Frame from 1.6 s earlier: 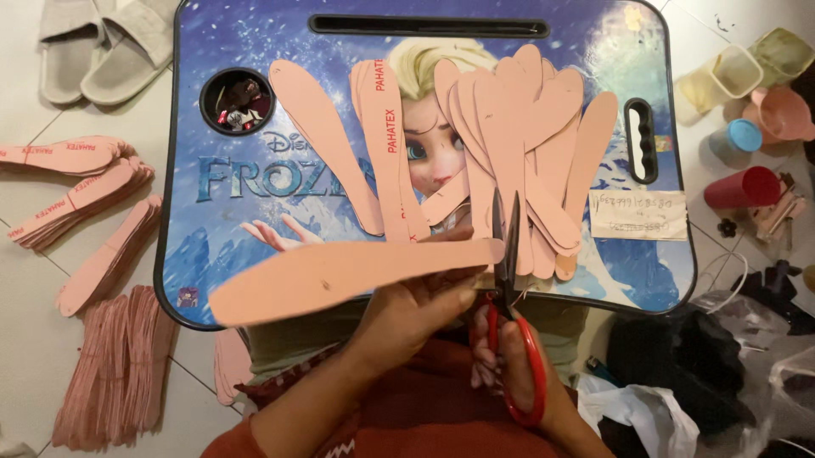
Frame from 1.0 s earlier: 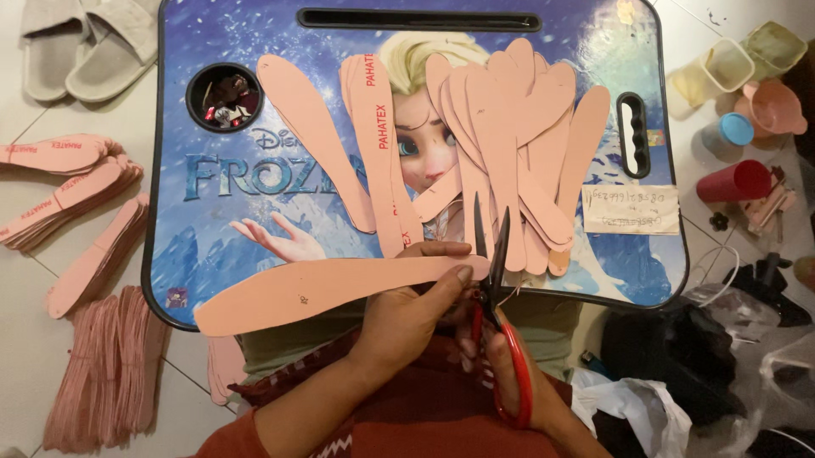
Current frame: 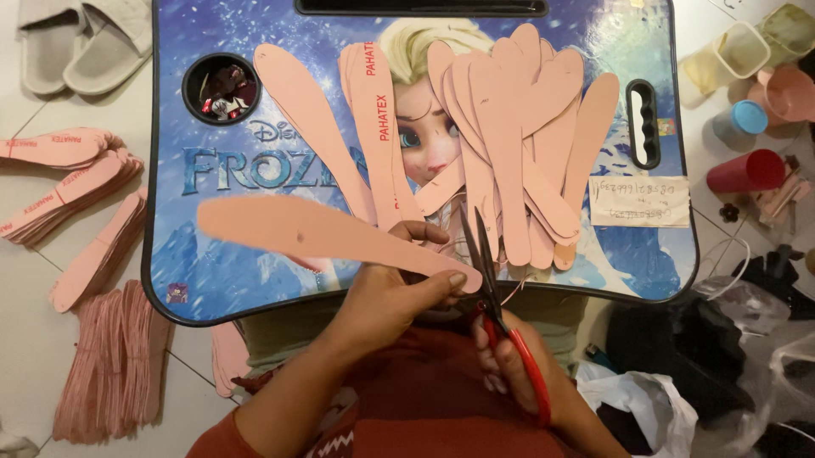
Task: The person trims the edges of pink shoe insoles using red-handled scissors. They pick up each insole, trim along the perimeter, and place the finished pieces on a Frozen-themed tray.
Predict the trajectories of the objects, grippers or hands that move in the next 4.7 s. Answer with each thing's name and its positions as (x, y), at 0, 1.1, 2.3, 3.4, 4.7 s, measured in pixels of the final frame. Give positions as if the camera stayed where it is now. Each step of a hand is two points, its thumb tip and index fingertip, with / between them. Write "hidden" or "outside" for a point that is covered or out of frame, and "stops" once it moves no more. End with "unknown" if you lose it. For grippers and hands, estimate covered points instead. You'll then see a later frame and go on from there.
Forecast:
red-handled scissors: (493, 309) (482, 314) (473, 309) (481, 292) (471, 302)
pink insole: (337, 237) (464, 155) stops
pink insole: (383, 140) (373, 148) (321, 131) (365, 340) (412, 361)
left hand: (457, 275)/(445, 238) (397, 202)/(351, 148) (402, 197)/(350, 160) (449, 291)/(447, 259) (452, 279)/(450, 256)
right hand: (506, 342)/(481, 345) (486, 351)/(470, 342) (467, 345)/(465, 341) (483, 329)/(455, 311) (472, 338)/(447, 305)

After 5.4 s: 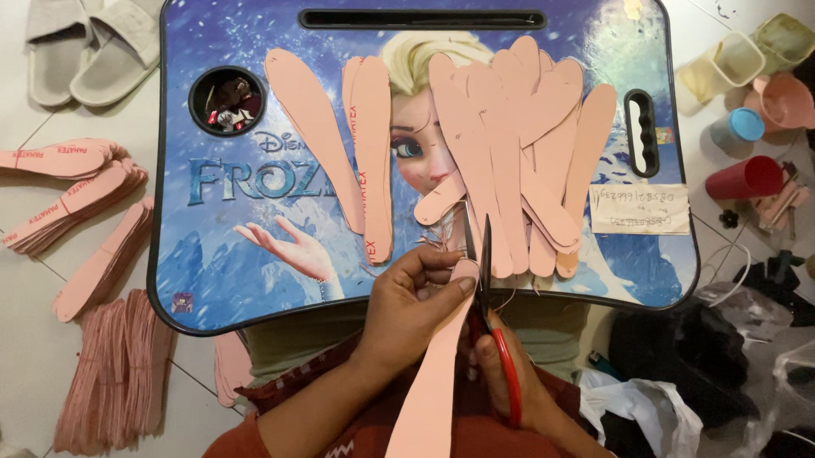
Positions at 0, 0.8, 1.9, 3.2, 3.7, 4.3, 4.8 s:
red-handled scissors: (483, 309) (485, 315) (477, 332) (491, 311) (483, 324) (524, 294) (516, 302)
pink insole: (436, 366) (397, 376) (332, 369) (337, 257) (333, 231) (433, 265) (469, 283)
left hand: (466, 284)/(461, 263) (464, 295)/(461, 284) (437, 307)/(440, 299) (460, 282)/(452, 247) (445, 290)/(433, 254) (456, 372)/(467, 344) (468, 391)/(475, 358)
right hand: (483, 340)/(458, 314) (493, 353)/(464, 327) (496, 371)/(481, 372) (509, 350)/(468, 347) (503, 365)/(484, 367) (493, 337)/(502, 329) (466, 340)/(491, 326)

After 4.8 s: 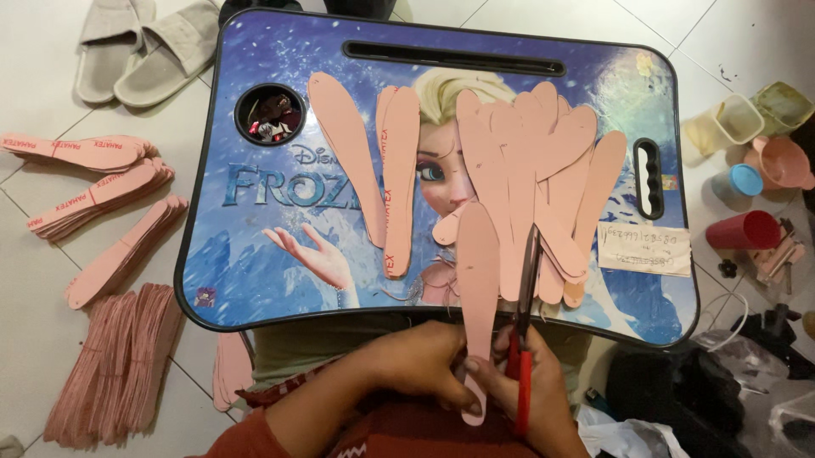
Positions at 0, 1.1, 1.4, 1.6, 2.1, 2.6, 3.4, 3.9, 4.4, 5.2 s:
red-handled scissors: (522, 328) (621, 338) (564, 335) (516, 338) (499, 330) (506, 324) (509, 327) (510, 330) (511, 334) (507, 339)
pink insole: (479, 305) (540, 215) stops
pink insole: (400, 179) (404, 165) (425, 166) (394, 155) (342, 227) (409, 357) (405, 360) (399, 361) (385, 353) (356, 320)
left hand: (473, 409)/(480, 379) (385, 241)/(379, 216) (369, 239)/(400, 229) (370, 224)/(409, 218) (429, 258)/(404, 221) (481, 322)/(456, 302) (470, 337)/(451, 330) (466, 331)/(446, 330) (461, 330)/(438, 328) (475, 305)/(467, 285)
right hand: (471, 362)/(496, 350) (574, 343)/(588, 342) (522, 355)/(535, 346) (484, 364)/(494, 350) (502, 369)/(468, 344) (505, 362)/(470, 336) (516, 369)/(473, 328) (519, 366)/(477, 346) (525, 375)/(492, 369) (508, 373)/(483, 353)

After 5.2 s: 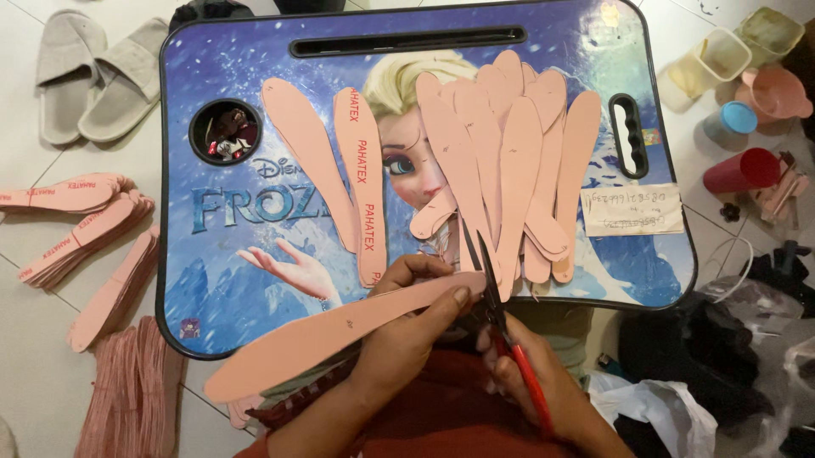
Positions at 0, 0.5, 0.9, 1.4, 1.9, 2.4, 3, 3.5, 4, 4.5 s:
red-handled scissors: (499, 323) (501, 327) (496, 327) (491, 332) (487, 331) (489, 333) (491, 333) (491, 332) (492, 335) (515, 306)
pink insole: (344, 326) (350, 318) (343, 293) (340, 263) (371, 210) (385, 201) stops
left hand: (460, 294)/(450, 275) (463, 304)/(457, 284) (455, 304)/(451, 285) (445, 300)/(438, 288) (449, 292)/(435, 256) (454, 289)/(431, 236) (459, 292)/(438, 249) (460, 292)/(436, 241) (455, 290)/(433, 238) (437, 268)/(441, 259)
right hand: (500, 359)/(479, 339) (509, 359)/(477, 333) (511, 368)/(479, 348) (492, 370)/(495, 368) (489, 371)/(471, 349) (497, 367)/(474, 354) (501, 375)/(468, 329) (498, 360)/(485, 360) (486, 358)/(493, 362) (494, 333)/(489, 335)

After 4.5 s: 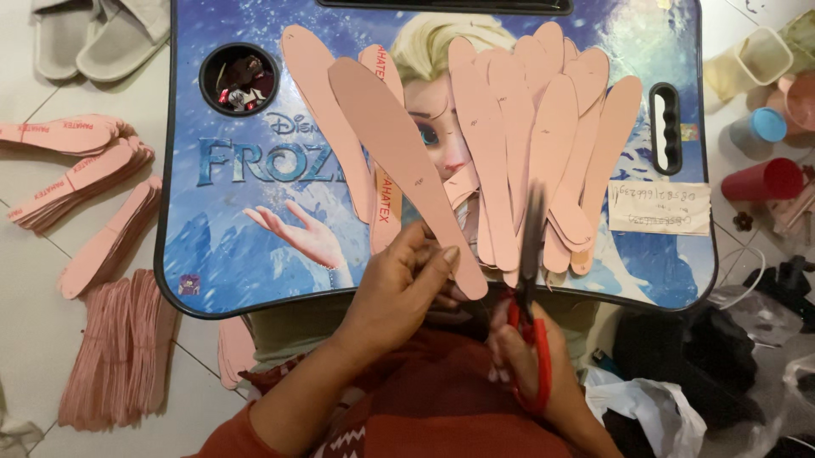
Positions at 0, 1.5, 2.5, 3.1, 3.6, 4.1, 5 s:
red-handled scissors: (525, 299) (474, 300) (474, 301) (473, 304) (492, 297) (551, 301) (690, 298)
pink insole: (410, 173) (460, 356) (465, 361) (465, 361) (440, 304) (403, 268) (524, 173)
left hand: (452, 252)/(455, 244) (446, 265)/(434, 225) (446, 272)/(431, 236) (444, 270)/(428, 236) (384, 224)/(358, 197) (341, 202)/(312, 180) (427, 195)/(391, 153)
right hand: (500, 324)/(494, 326) (454, 316)/(443, 303) (449, 299)/(436, 282) (459, 349)/(446, 309) (487, 342)/(473, 323) (510, 332)/(496, 335) (638, 287)/(622, 291)

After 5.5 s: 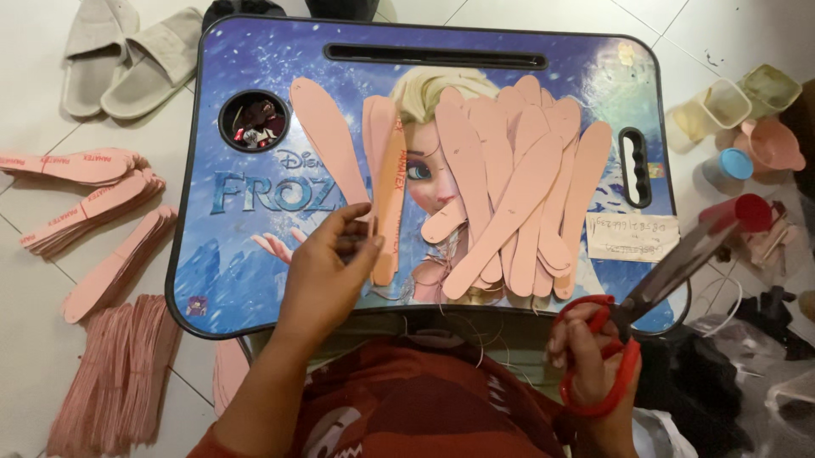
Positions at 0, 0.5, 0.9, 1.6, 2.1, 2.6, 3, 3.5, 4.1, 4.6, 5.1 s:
red-handled scissors: (621, 317) (486, 329) (491, 327) (492, 330) (494, 332) (493, 336) (487, 336) (479, 338) (546, 330) (514, 326) (494, 332)
pink insole: (388, 193) (318, 277) (324, 295) (332, 291) (333, 292) (333, 264) (342, 239) (390, 236) (451, 242) (401, 196) (390, 195)
left hand: (381, 242)/(369, 210) (413, 266)/(392, 258) (421, 275)/(408, 263) (434, 288)/(427, 276) (438, 290)/(431, 276) (434, 289)/(423, 254) (429, 283)/(414, 245) (452, 308)/(429, 240) (460, 301)/(473, 309) (460, 290)/(456, 270) (462, 293)/(453, 273)
right hand: (577, 323)/(569, 320) (485, 378)/(459, 343) (499, 371)/(457, 345) (500, 378)/(461, 346) (505, 378)/(464, 346) (505, 382)/(483, 369) (500, 387)/(489, 384) (473, 378)/(479, 332) (482, 362)/(493, 346) (506, 376)/(475, 331) (502, 387)/(457, 340)

